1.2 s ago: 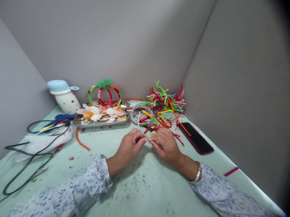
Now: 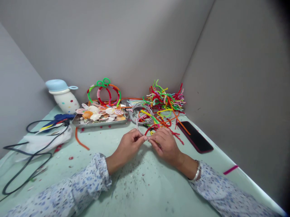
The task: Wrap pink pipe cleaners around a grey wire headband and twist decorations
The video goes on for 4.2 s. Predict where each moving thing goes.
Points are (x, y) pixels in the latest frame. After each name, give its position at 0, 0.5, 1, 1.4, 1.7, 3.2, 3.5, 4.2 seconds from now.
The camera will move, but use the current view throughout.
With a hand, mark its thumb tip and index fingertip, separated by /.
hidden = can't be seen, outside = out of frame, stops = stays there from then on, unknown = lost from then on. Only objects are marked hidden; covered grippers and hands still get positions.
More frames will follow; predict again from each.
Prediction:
grey wire headband with colourful wrapping: (146, 122) (147, 121) (148, 124) (146, 129) (146, 129) (146, 131) (145, 131) (146, 128)
pale pink pipe cleaner: (142, 135) (146, 137) (140, 143) (143, 141) (142, 143) (134, 159) stops
left hand: (147, 137)/(144, 143) (146, 139)/(146, 138) (138, 130)/(139, 129) (146, 139)/(147, 138) (147, 141)/(148, 140) (149, 142)/(149, 143) stops
right hand: (151, 140)/(150, 141) (153, 137)/(152, 137) (156, 136)/(154, 136) (153, 141)/(150, 141) stops

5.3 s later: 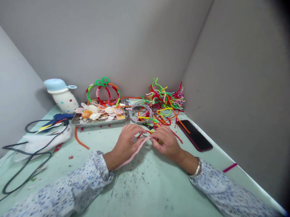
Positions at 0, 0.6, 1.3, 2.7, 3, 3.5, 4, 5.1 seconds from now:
pale pink pipe cleaner: (132, 157) (131, 150) (127, 159) (128, 166) (127, 165) (125, 158) (125, 152) (128, 126)
left hand: (147, 138)/(147, 134) (139, 130)/(140, 125) (146, 141)/(148, 141) (145, 141)/(146, 141) (146, 142)/(146, 142) (145, 141)/(145, 143) stops
right hand: (152, 138)/(150, 139) (156, 132)/(154, 134) (151, 143)/(149, 142) stops

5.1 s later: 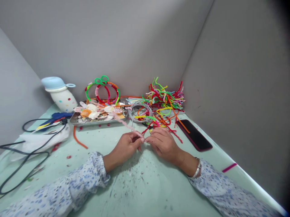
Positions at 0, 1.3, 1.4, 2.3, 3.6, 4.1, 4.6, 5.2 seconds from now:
pale pink pipe cleaner: (127, 125) (131, 119) (129, 120) (131, 117) (138, 117) (139, 119) (138, 121) (140, 125)

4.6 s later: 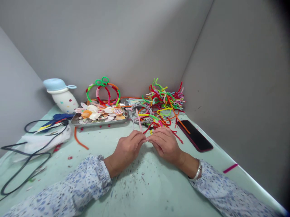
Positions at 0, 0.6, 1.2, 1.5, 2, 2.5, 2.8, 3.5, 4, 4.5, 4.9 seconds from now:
pale pink pipe cleaner: (139, 122) (140, 126) stops

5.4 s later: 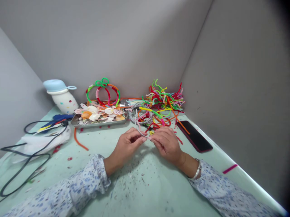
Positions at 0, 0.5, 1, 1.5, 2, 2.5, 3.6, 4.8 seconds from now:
pale pink pipe cleaner: (140, 130) (141, 135) (141, 135) (141, 135) (141, 139) (143, 141) (123, 155) (127, 139)
left hand: (146, 138)/(147, 137) (147, 140)/(147, 141) (147, 140)/(146, 143) (148, 140)/(144, 143) (137, 129)/(139, 130) (143, 138)/(144, 135) (145, 142)/(147, 142) (146, 139)/(147, 141)
right hand: (153, 140)/(150, 139) (152, 141)/(149, 140) (152, 141)/(149, 140) (153, 141)/(147, 140) (157, 134)/(154, 133) (153, 140)/(150, 139) stops

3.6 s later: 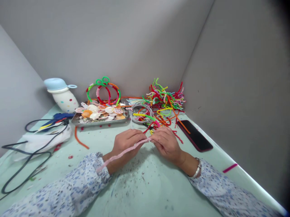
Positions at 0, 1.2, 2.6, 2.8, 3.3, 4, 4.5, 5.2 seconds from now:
grey wire headband with colourful wrapping: (145, 124) (146, 125) (146, 126) (146, 129) (149, 129) (147, 118) (144, 115) (143, 116)
pale pink pipe cleaner: (123, 153) (127, 138) (127, 124) (127, 123) (129, 122) (130, 121) (124, 119) (125, 116)
left hand: (146, 141)/(147, 140) (146, 138)/(147, 140) (144, 138)/(145, 140) (144, 136)/(144, 138) (140, 129)/(139, 133) (132, 121)/(130, 126) (130, 121)/(130, 126) (132, 117)/(131, 128)
right hand: (152, 140)/(149, 140) (151, 140)/(149, 139) (151, 142)/(147, 141) (150, 141)/(148, 137) (157, 131)/(153, 126) (157, 128)/(158, 122) (139, 131)/(135, 129) (147, 124)/(143, 123)

